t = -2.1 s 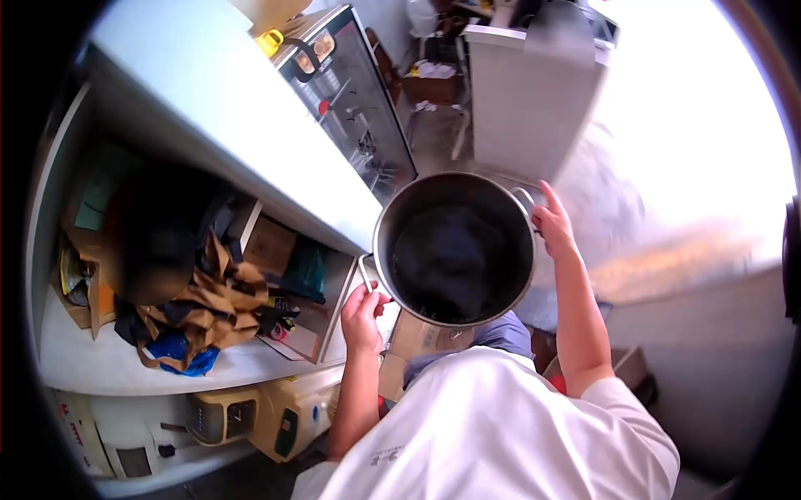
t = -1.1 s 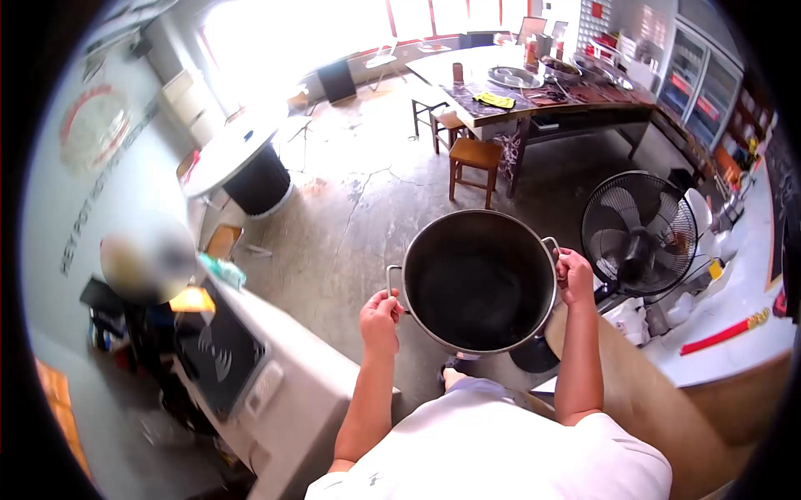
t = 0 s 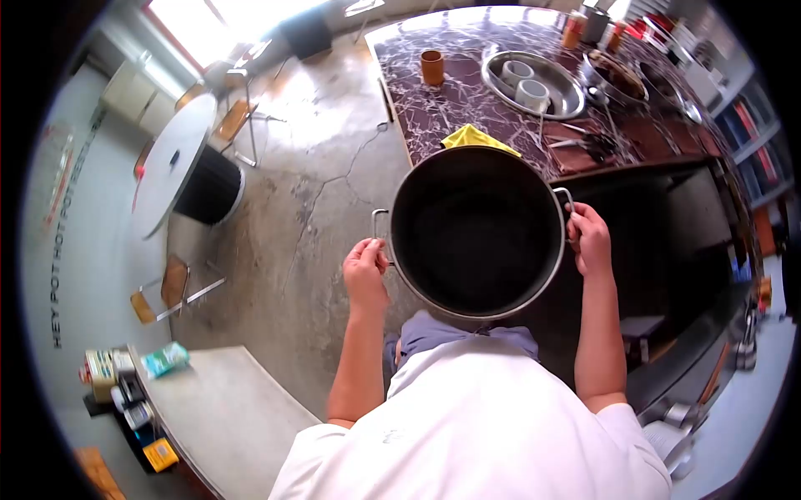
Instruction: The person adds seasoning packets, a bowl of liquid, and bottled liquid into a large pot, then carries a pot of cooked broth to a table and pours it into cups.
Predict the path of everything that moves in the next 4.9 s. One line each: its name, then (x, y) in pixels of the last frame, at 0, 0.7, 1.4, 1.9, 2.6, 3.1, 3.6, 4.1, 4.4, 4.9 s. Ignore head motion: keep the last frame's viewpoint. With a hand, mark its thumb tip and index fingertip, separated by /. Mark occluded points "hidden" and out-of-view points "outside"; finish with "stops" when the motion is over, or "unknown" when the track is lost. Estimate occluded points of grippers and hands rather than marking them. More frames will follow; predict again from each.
large steel stockpot: (477, 232) (439, 161) (426, 192) (430, 178) (436, 169) stops
long-handled steel ladle: (605, 110) (605, 110) (605, 106) (554, 63) (420, 169) (430, 174) (439, 180) hidden hidden hidden
left hand: (376, 241)/(382, 242) (381, 226)/(385, 222) (385, 223)/(395, 224) (388, 221)/(385, 219) (384, 224)/(393, 220) stops
right hand: (576, 213)/(568, 208) (475, 112)/(470, 112) (614, 128)/(617, 127) (583, 93)/(576, 83) (461, 159)/(445, 160) (498, 161)/(491, 164) (449, 175)/(437, 177) (503, 160)/(496, 163) (474, 167)/(462, 172) (455, 152)/(447, 152)

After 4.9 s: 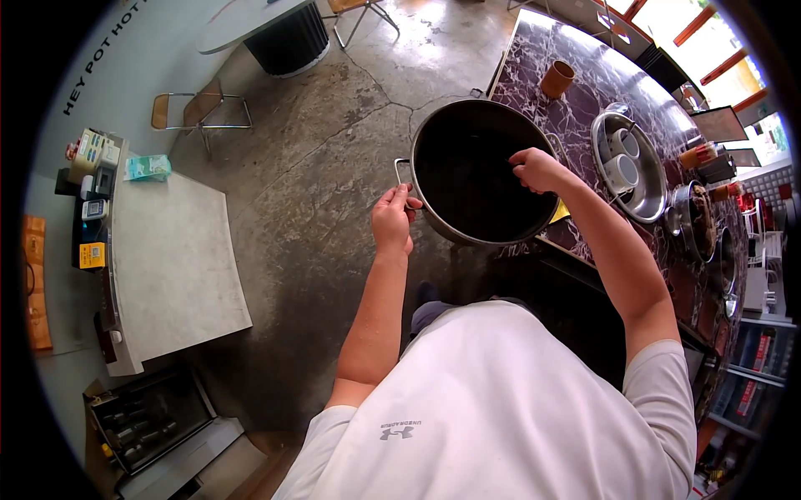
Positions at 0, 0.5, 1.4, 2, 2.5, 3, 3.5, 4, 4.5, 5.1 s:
large steel stockpot: (486, 174) (485, 174) (484, 172) (487, 171) (488, 172) (489, 170) (487, 171) (470, 178) (465, 177) (496, 167)
long-handled steel ladle: hidden (486, 189) hidden hidden hidden (555, 141) (615, 194) (705, 233) (692, 235) (697, 234)
right hand: (517, 170)/(510, 163) (500, 200)/(491, 191) (518, 184)/(506, 179) (566, 198)/(555, 198) (504, 202)/(492, 194) (584, 216)/(574, 196) (575, 257)/(573, 236) (672, 261)/(676, 253) (667, 265)/(674, 256) (567, 160)/(562, 162)

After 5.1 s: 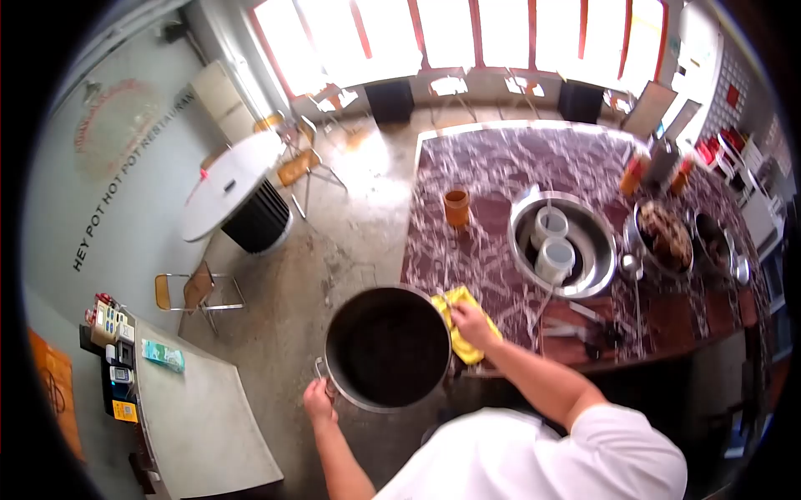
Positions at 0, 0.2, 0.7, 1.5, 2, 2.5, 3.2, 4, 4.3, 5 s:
large steel stockpot: (387, 347) (392, 340) (524, 275) (610, 225) (605, 229) (604, 229) (602, 227) (605, 226) stops
left hand: (322, 378)/(328, 382) (316, 364)/(321, 367) (417, 285)/(427, 293) (554, 234)/(561, 239) (550, 232)/(558, 238) (551, 233)/(558, 237) (548, 233)/(556, 237) (551, 231)/(559, 235) stops
right hand: (452, 311)/(451, 313) (466, 306)/(463, 306) (611, 228)/(603, 219) (644, 183)/(640, 182) (637, 188)/(634, 187) (635, 187)/(632, 187) (629, 183)/(627, 184) (631, 182)/(628, 183) (632, 181)/(628, 182) (632, 175)/(630, 178)

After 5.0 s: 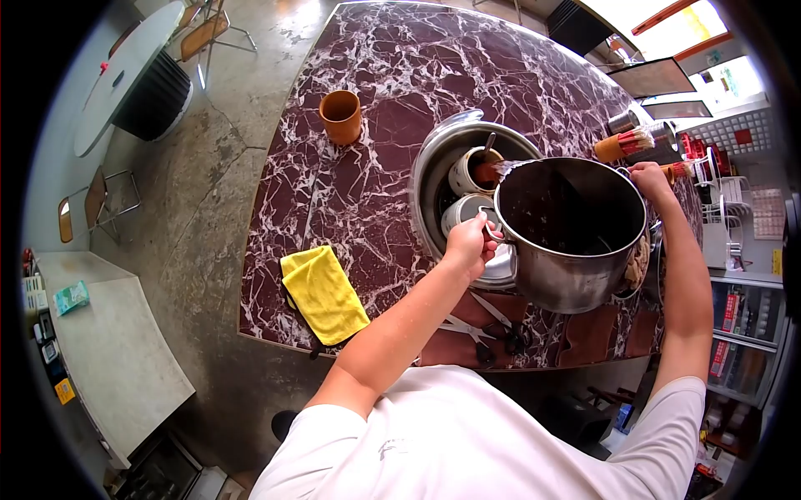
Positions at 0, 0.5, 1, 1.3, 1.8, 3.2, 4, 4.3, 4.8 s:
large steel stockpot: (569, 230) (575, 230) (577, 231) (577, 230) (570, 235) (568, 268) (572, 273) (575, 275) (577, 278)
left hand: (482, 213)/(491, 225) (486, 212)/(495, 224) (488, 211)/(497, 224) (487, 211)/(497, 224) (481, 232)/(492, 245) (480, 281)/(489, 292) (483, 283)/(492, 295) stops
right hand: (633, 175)/(627, 173) (638, 173)/(633, 172) (642, 172)/(637, 171) (642, 175)/(636, 174) (637, 186)/(633, 181) (637, 197)/(632, 193) (641, 198)/(637, 194) (643, 198)/(640, 194) (648, 198)/(644, 196)

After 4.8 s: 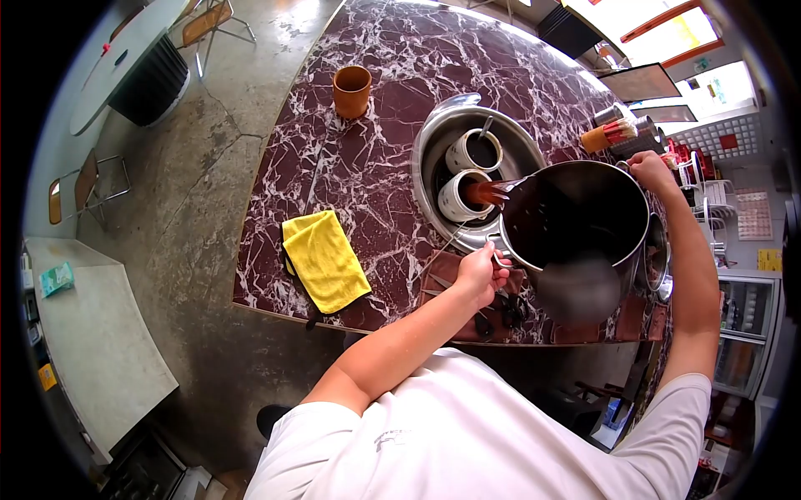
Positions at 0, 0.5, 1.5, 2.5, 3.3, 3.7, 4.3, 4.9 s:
large steel stockpot: (574, 235) (577, 234) (575, 237) (654, 383) (692, 334) (700, 307) (701, 279) (696, 271)
left hand: (490, 243)/(500, 254) (492, 242)/(502, 253) (498, 211)/(503, 228) (673, 344)/(666, 351) (690, 312)/(688, 318) (692, 298)/(692, 303) (688, 284)/(689, 288) (682, 279)/(685, 283)
right hand: (634, 166)/(629, 165) (637, 165)/(633, 164) (646, 227)/(643, 225) (655, 406)/(655, 401) (704, 346)/(704, 343) (716, 299)/(716, 295) (717, 261)/(715, 258) (710, 246)/(708, 243)

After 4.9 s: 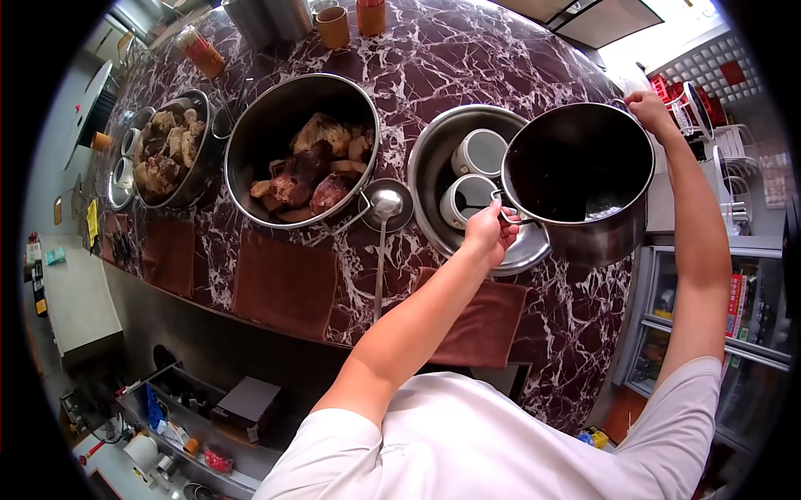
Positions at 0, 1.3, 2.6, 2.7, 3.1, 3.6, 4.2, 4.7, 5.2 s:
large steel stockpot: (578, 179) (574, 171) (586, 161) (587, 160) (585, 158) (578, 169) (569, 198) (559, 210) (560, 204)
left hand: (494, 199)/(507, 211) (493, 197)/(503, 206) (499, 191)/(509, 201) (499, 191)/(509, 200) (499, 190)/(508, 198) (487, 180)/(497, 191) (480, 229)/(490, 242) (476, 250)/(484, 262) (478, 252)/(485, 263)
right hand: (631, 104)/(625, 102) (620, 89)/(617, 88) (629, 66)/(628, 66) (629, 65)/(628, 65) (628, 63)/(627, 62) (649, 100)/(645, 98) (639, 116)/(633, 111) (610, 110)/(606, 106) (590, 92)/(586, 88)

